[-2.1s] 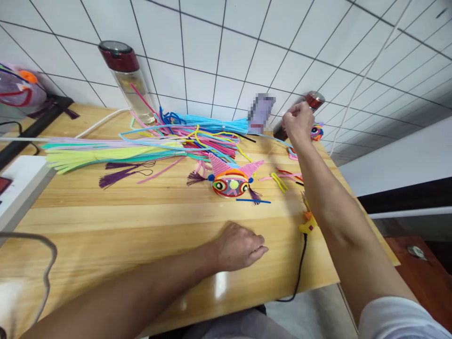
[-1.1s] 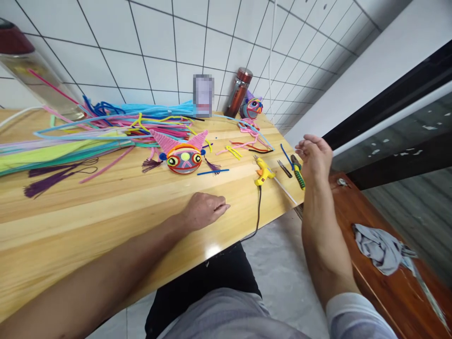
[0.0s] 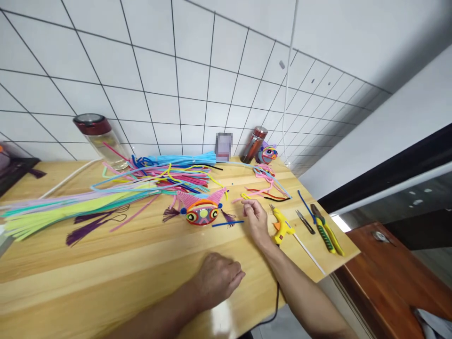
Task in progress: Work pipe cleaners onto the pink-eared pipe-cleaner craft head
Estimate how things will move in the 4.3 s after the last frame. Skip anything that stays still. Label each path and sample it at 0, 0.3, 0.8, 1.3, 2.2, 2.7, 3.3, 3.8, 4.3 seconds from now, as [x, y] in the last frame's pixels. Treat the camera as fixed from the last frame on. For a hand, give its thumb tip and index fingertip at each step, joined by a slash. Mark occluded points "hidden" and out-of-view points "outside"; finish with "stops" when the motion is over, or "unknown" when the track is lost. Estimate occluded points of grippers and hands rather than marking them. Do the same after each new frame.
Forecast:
left hand: [240, 271]/[232, 277] [241, 270]/[232, 274] [234, 270]/[224, 274] [230, 267]/[223, 275] stops
right hand: [246, 204]/[241, 203] [248, 204]/[242, 202] [253, 191]/[248, 188] [244, 198]/[239, 195] [243, 199]/[237, 197] stops

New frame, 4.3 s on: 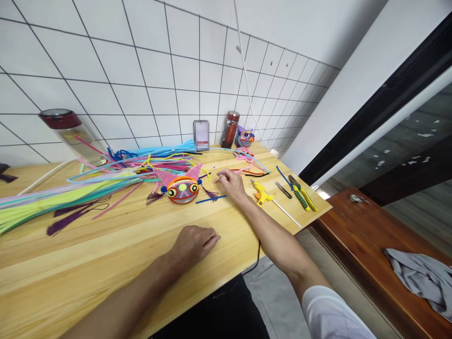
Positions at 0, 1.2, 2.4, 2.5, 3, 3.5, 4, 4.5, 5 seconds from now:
left hand: [215, 236]/[210, 243] [208, 222]/[204, 233] [181, 200]/[153, 178] [183, 201]/[157, 179] [185, 201]/[172, 190] [173, 201]/[175, 186] [160, 195]/[176, 188] [171, 197]/[168, 192] [156, 196]/[176, 194]
right hand: [221, 176]/[216, 176] [220, 175]/[218, 176] [201, 193]/[201, 177] [198, 196]/[199, 176] [194, 198]/[195, 186] [196, 197]/[195, 185] [193, 202]/[190, 189] [191, 206]/[196, 176] [192, 212]/[191, 175]

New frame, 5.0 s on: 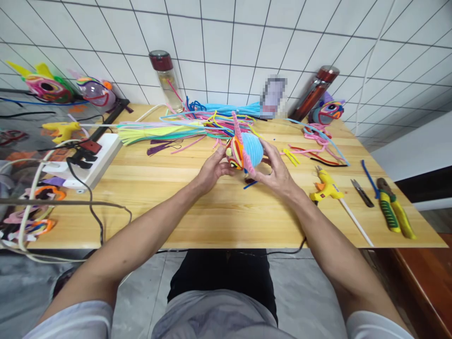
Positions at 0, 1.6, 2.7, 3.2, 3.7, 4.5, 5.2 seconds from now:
right hand: [249, 175]/[257, 138] [258, 161]/[258, 152] [263, 161]/[262, 163] [264, 165]/[264, 167] [264, 164]/[266, 166] [263, 161]/[263, 165] [258, 160]/[260, 162]

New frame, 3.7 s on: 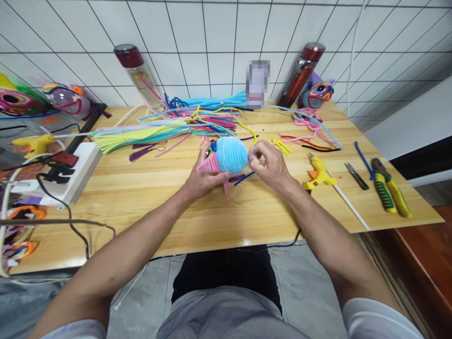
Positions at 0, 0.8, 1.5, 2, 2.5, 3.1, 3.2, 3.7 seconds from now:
right hand: [251, 158]/[253, 160] [249, 155]/[250, 159] [244, 154]/[247, 156] [246, 149]/[247, 148] [247, 149]/[248, 148] [246, 149]/[248, 151] [245, 149]/[247, 151] [245, 149]/[244, 151]

